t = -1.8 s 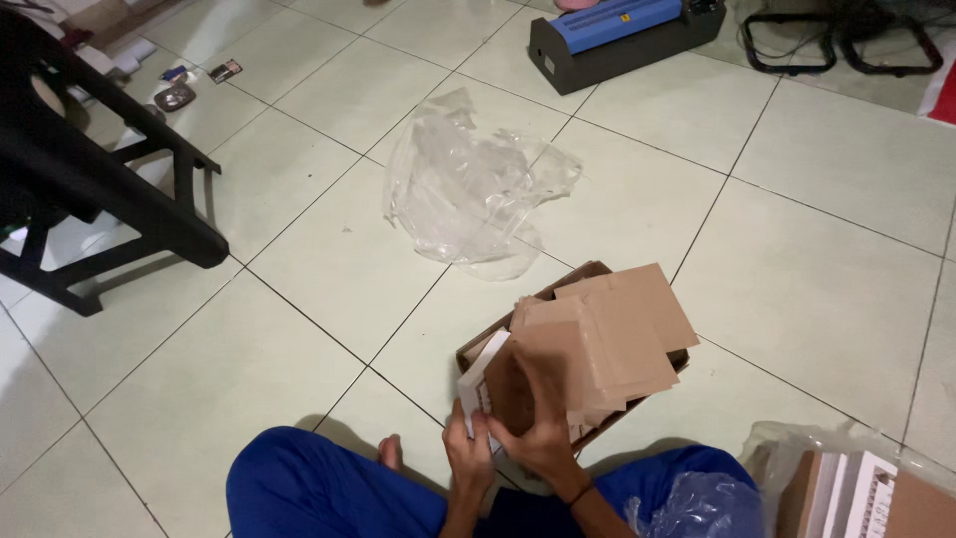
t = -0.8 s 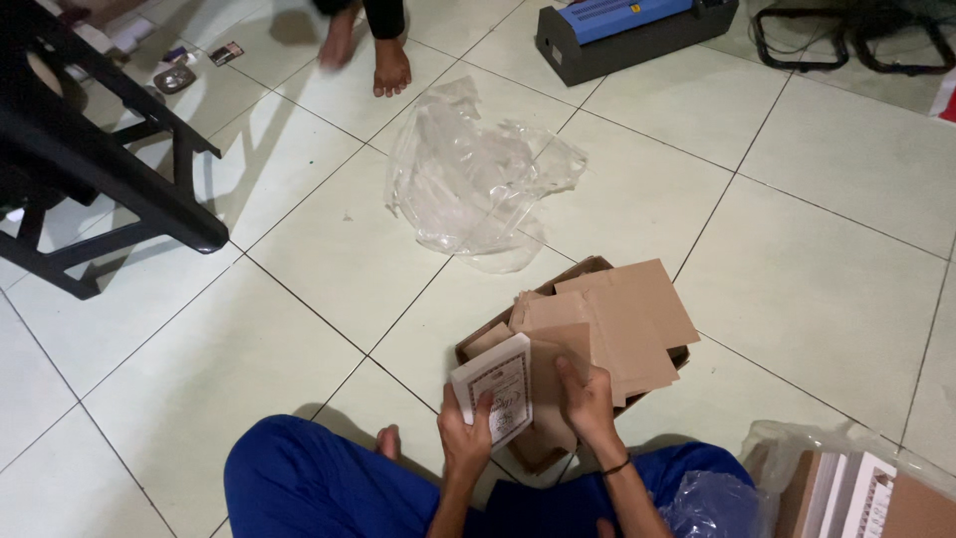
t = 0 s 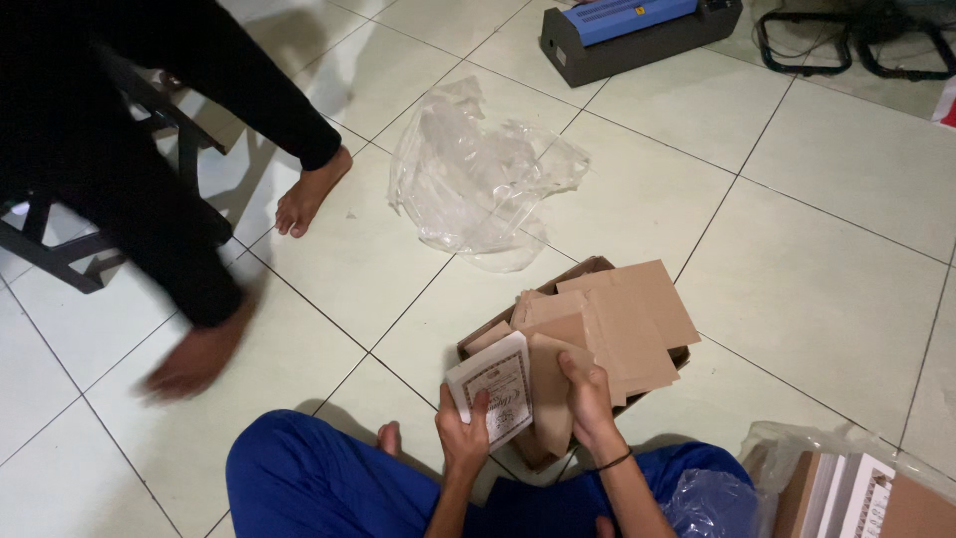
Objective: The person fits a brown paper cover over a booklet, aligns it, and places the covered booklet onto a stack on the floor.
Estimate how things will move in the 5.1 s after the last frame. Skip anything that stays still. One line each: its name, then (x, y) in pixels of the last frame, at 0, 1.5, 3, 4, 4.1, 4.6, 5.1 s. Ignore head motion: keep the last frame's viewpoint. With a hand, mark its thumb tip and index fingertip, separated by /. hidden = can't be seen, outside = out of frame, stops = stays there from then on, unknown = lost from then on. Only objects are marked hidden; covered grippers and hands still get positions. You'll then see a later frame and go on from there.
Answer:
white booklet with ornate border: (493, 390) (475, 389) (464, 389) (448, 387) stops
brown paper cover sheet: (554, 389) (543, 379) (546, 368) (537, 351) stops
left hand: (483, 400)/(473, 391) (465, 395)/(455, 386) (447, 393)/(437, 384) (433, 396)/(430, 401) stops
right hand: (565, 363)/(555, 361) (548, 370)/(539, 367) (551, 374)/(543, 384) (534, 382)/(539, 408) (535, 381)/(530, 400) (531, 380)/(530, 375) (533, 381)/(521, 390)

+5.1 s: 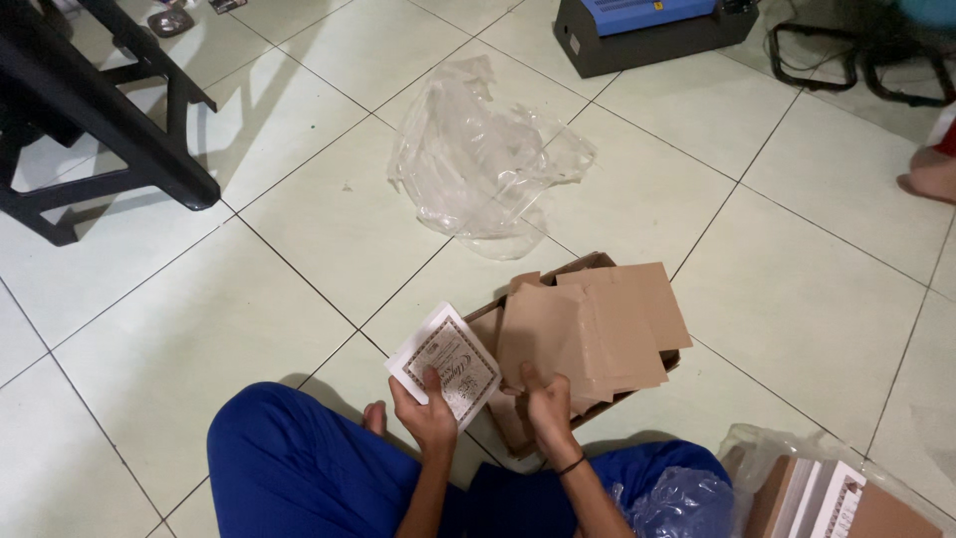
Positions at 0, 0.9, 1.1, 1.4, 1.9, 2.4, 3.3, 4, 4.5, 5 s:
white booklet with ornate border: (445, 368) (423, 362) (440, 364) (482, 389) outside outside outside hidden hidden hidden
brown paper cover sheet: (536, 338) (563, 333) stops
white booklet with ornate border: hidden hidden hidden hidden outside outside outside (482, 372) (469, 389) (451, 398)
brown paper cover sheet: hidden hidden hidden hidden outside outside outside (509, 373) (515, 414) (513, 417)
left hand: (427, 378)/(420, 379) (398, 368)/(396, 362) (418, 370)/(413, 361) (479, 403)/(457, 381) outside outside outside (483, 376)/(481, 402) (462, 391)/(459, 386) (455, 390)/(438, 381)
right hand: (526, 369)/(513, 378) (641, 351)/(661, 351) (610, 354)/(607, 352) (536, 447)/(535, 438) outside outside outside (471, 412)/(521, 358) (504, 390)/(509, 410) (523, 380)/(517, 407)

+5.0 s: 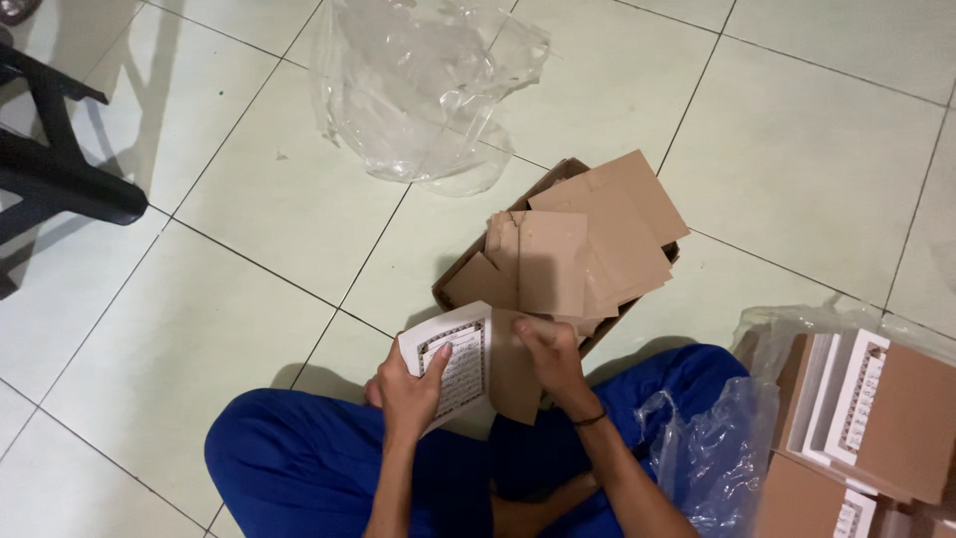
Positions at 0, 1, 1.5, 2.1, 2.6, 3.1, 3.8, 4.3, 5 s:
white booklet with ornate border: (448, 363) (444, 373) (437, 367) (438, 368) (437, 367) (430, 365) stops
brown paper cover sheet: (517, 365) (515, 371) (513, 356) (518, 352) (514, 354) (513, 334) (516, 330) (512, 327) (512, 323)
left hand: (449, 356)/(431, 350) (444, 360)/(430, 346) (437, 359)/(421, 346) (434, 355)/(420, 340) (424, 365)/(410, 353) (423, 358)/(408, 348) stops
right hand: (518, 326)/(518, 355) (523, 323)/(515, 326) (499, 344)/(498, 348) (516, 333)/(507, 334) (518, 327)/(512, 329) (516, 345)/(515, 361) (518, 332)/(511, 339) (516, 344)/(515, 348) (508, 337)/(510, 362)

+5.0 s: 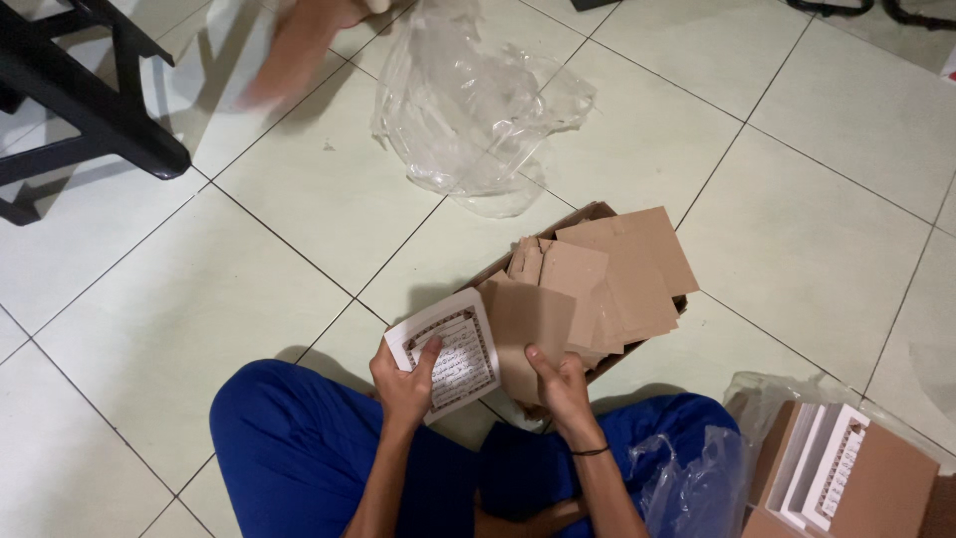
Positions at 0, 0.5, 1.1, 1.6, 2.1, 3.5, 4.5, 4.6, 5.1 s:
white booklet with ornate border: (444, 354) (440, 353) (435, 350) (432, 348) (432, 352) (476, 348) (493, 360) (493, 359) (485, 360)
brown paper cover sheet: (530, 336) (530, 335) (531, 328) (533, 325) (547, 320) (576, 290) stops
brown paper cover sheet: hidden hidden hidden hidden hidden (493, 355) (557, 373) stops
left hand: (438, 350)/(424, 337) (431, 348)/(418, 340) (426, 346)/(409, 333) (423, 344)/(409, 351) (420, 347)/(405, 350) (463, 349)/(462, 349) (488, 362)/(474, 347) (485, 363)/(472, 347) (477, 361)/(466, 349)
right hand: (525, 348)/(523, 372) (536, 345)/(525, 347) (527, 359)/(522, 361) (527, 349)/(519, 345) (540, 349)/(537, 352) (511, 378)/(527, 330) (569, 354)/(560, 352) (570, 351)/(560, 354) (575, 348)/(579, 332)

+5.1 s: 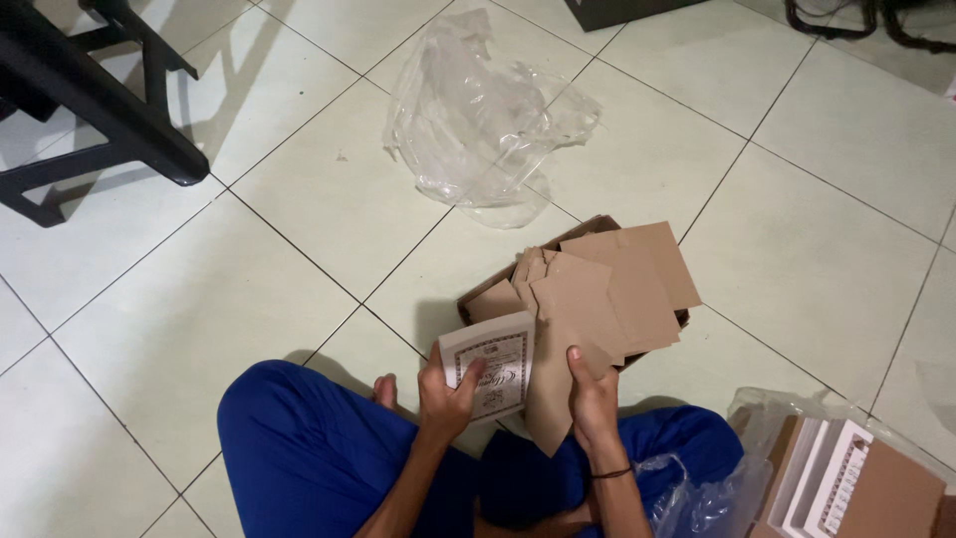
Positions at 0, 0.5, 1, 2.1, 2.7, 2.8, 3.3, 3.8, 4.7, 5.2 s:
white booklet with ornate border: (488, 368) (472, 360) (470, 358) (461, 353) (454, 351) (453, 351) (442, 349) (424, 345) (635, 521) outside
brown paper cover sheet: (559, 386) (548, 370) (551, 361) (548, 348) (554, 344) (554, 343) (554, 326) (560, 332) (566, 351) (566, 351)
left hand: (480, 368)/(470, 357) (465, 363)/(455, 349) (464, 361)/(451, 346) (455, 360)/(442, 348) (447, 358)/(428, 344) (445, 357)/(426, 344) (432, 353)/(415, 342) (407, 350)/(392, 342) outside/(644, 530) outside
right hand: (577, 358)/(582, 343) (544, 372)/(555, 350) (551, 366)/(556, 356) (544, 365)/(547, 358) (541, 365)/(553, 350) (530, 372)/(546, 350) (539, 366)/(535, 365) (567, 367)/(580, 380) outside unknown

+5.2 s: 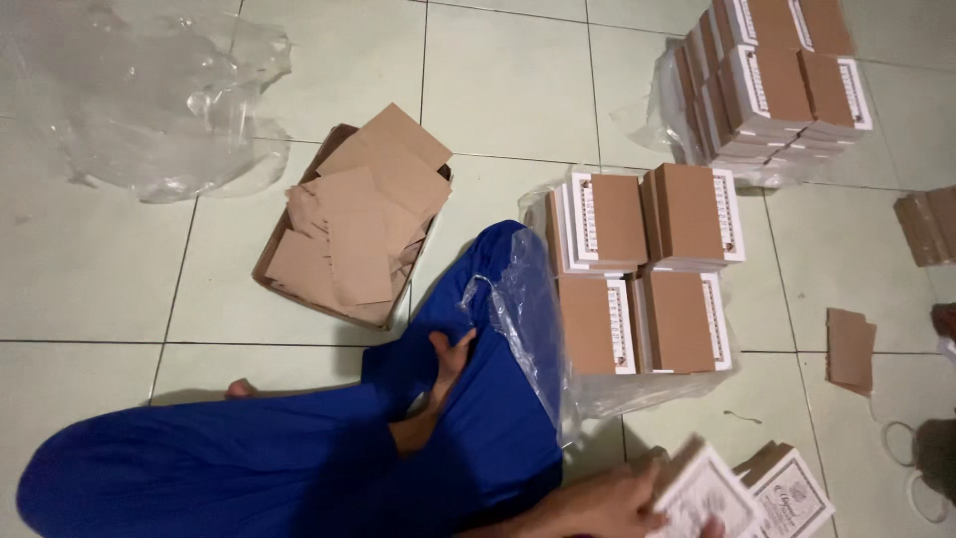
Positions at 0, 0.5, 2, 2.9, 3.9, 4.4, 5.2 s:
white booklet with ornate border: (705, 496) (658, 491) hidden hidden hidden hidden hidden
white booklet with ornate border: hidden hidden (326, 276) (267, 274) (281, 302) (280, 302) (272, 305)
brown paper cover sheet: hidden hidden (311, 290) (299, 266) (347, 286) stops
left hand: (670, 527)/(669, 468) (614, 460)/(624, 443) (275, 270)/(271, 288) (278, 290)/(279, 292) (273, 291)/(264, 291) (269, 290)/(263, 286) (256, 289)/(254, 282)

